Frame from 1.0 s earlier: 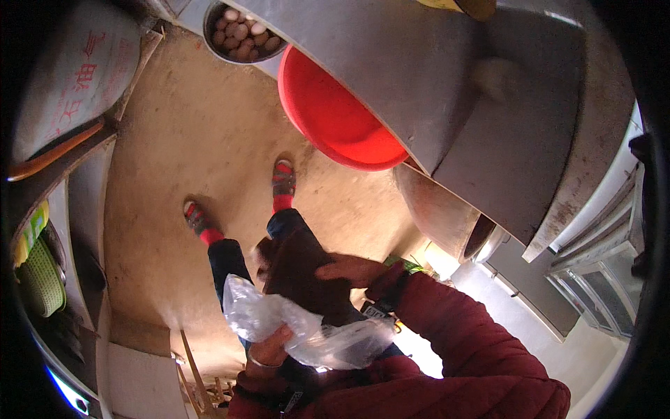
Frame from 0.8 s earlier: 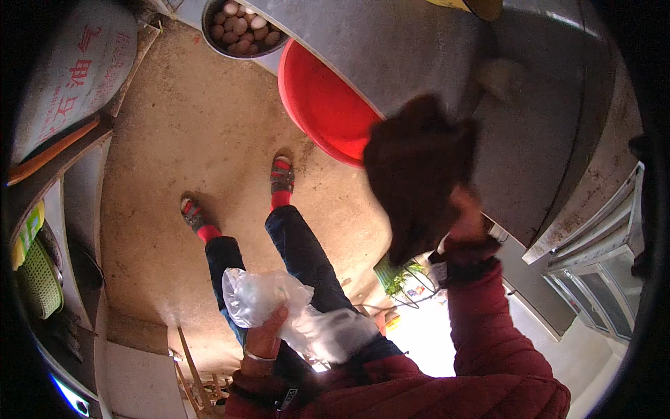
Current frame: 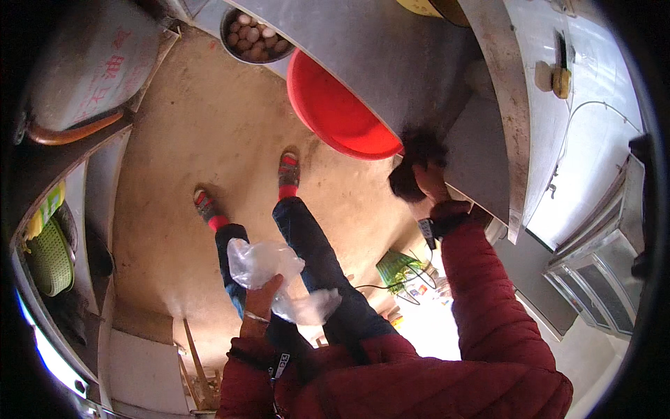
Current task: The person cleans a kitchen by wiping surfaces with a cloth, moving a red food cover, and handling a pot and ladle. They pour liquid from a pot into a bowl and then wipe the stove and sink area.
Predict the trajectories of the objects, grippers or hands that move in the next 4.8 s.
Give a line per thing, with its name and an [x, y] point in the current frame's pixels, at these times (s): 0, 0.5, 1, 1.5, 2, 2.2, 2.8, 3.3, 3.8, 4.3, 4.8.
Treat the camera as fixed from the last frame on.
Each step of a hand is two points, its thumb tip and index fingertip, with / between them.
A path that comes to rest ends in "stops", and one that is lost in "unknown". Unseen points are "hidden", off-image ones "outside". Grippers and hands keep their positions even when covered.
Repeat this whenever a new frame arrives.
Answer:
brown cloth: [417, 166] [450, 105] [405, 233] [420, 133] [337, 215] [248, 239] [96, 129] [121, 178] [86, 284] [80, 265] [85, 243]
clear plastic bag: [274, 274] [262, 258] [381, 163] [412, 143] [442, 124] [442, 124] [442, 124] [442, 124] hidden hidden hidden
left hand: [280, 281]/[270, 265] [263, 268]/[257, 255] [405, 221]/[377, 173] [296, 264]/[284, 249] [272, 291]/[266, 284] [255, 304]/[249, 298] [249, 314]/[242, 311] [254, 303]/[255, 302] stops
right hand: [415, 165]/[420, 155] [437, 110]/[441, 102] [413, 212]/[411, 200] [432, 157]/[439, 142] [358, 207]/[349, 189] [252, 244]/[252, 212] [98, 131]/[92, 115] [112, 185]/[111, 165] [92, 283]/[79, 281] [77, 272]/[67, 267] [85, 240]/[80, 241]

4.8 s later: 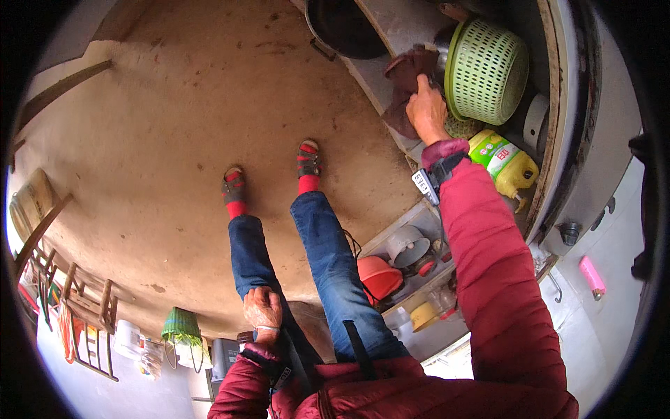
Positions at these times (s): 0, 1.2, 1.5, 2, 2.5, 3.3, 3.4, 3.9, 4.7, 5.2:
brown cloth: [408, 84] [357, 209] [348, 244] [378, 357] [546, 367] hidden hidden hidden hidden hidden
left hand: [271, 294]/[269, 292] [258, 294]/[256, 291] [255, 297]/[255, 289] [200, 358]/[188, 337] [145, 380]/[136, 364] [142, 369]/[138, 359] [141, 367]/[137, 358] [103, 349]/[101, 337] unknown
right hand: [416, 97]/[418, 85] [392, 224]/[380, 197] [400, 257]/[367, 225] [441, 368]/[425, 327] [595, 372]/[622, 321] unknown

